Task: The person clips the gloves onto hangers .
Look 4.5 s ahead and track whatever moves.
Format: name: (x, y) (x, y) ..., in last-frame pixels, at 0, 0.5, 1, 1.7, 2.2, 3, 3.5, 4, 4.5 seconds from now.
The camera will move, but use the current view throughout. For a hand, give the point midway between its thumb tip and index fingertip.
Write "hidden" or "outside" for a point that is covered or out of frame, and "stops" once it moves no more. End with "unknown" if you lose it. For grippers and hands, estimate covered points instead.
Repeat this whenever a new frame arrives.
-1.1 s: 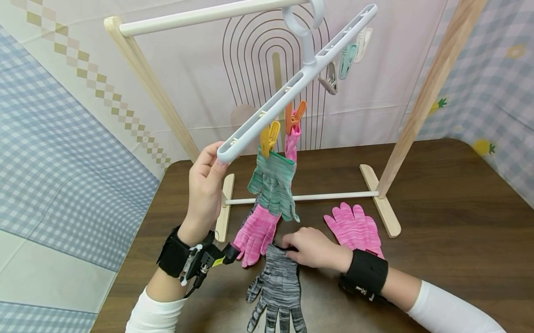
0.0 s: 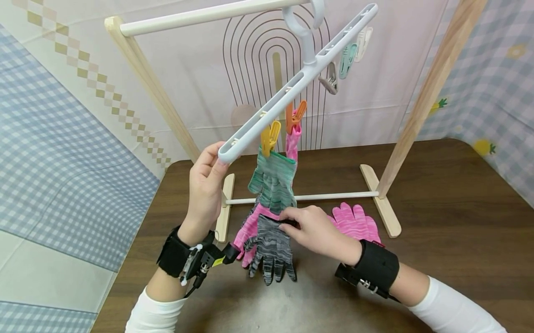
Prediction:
gray striped knit glove: (273, 245) (271, 233) (266, 220) (257, 212) (255, 210) (254, 210) (257, 210) (259, 208) (263, 210)
left hand: (232, 150) (232, 150) (232, 150) (235, 151) (237, 151) (251, 156) (259, 157) (261, 160) (263, 160)
right hand: (280, 224) (280, 216) (278, 205) (270, 196) (266, 193) (264, 194) (266, 192) (267, 189) (269, 186)

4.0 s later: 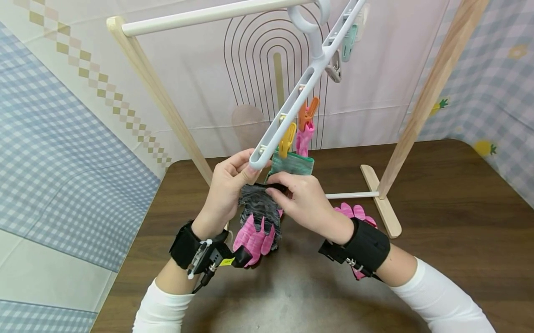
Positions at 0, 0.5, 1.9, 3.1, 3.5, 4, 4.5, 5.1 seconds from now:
gray striped knit glove: (260, 207) (264, 209) (268, 211) (267, 203) (268, 198) (256, 201) stops
left hand: (263, 160) (265, 159) (264, 160) (261, 157) (250, 158) (237, 165) (238, 179) (232, 191)
right hand: (269, 189) (271, 185) (273, 186) (265, 183) (272, 189) (284, 193) (292, 193) (298, 195)

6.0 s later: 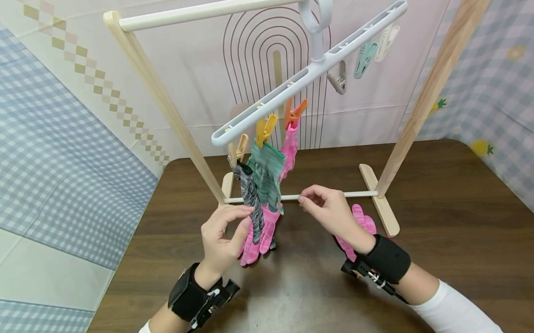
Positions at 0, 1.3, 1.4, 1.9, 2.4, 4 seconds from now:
left hand: (251, 216) (287, 224) (284, 220) (262, 200) (256, 194) (269, 228)

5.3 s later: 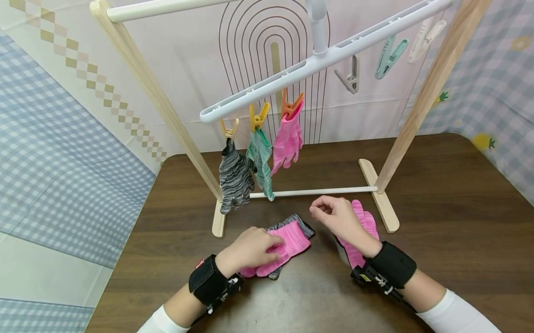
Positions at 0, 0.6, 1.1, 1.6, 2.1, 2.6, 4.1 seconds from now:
pink knit glove: (281, 247) (283, 255) (283, 256) (283, 258) (282, 259) (287, 257) (300, 222)
gray striped knit glove: (292, 228) (303, 234) (292, 255) stops
left hand: (282, 253) (292, 248) (291, 242) (287, 243) (286, 244) (289, 242) (291, 215)
right hand: (313, 210) (314, 210) (315, 210) (315, 211) (315, 210) (319, 207) (325, 198)

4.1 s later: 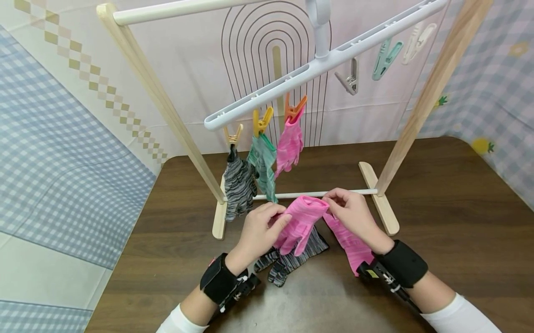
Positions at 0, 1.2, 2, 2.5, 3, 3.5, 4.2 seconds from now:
right hand: (325, 199) (342, 168) (352, 143) (355, 117) (355, 103) (351, 87) (346, 77)

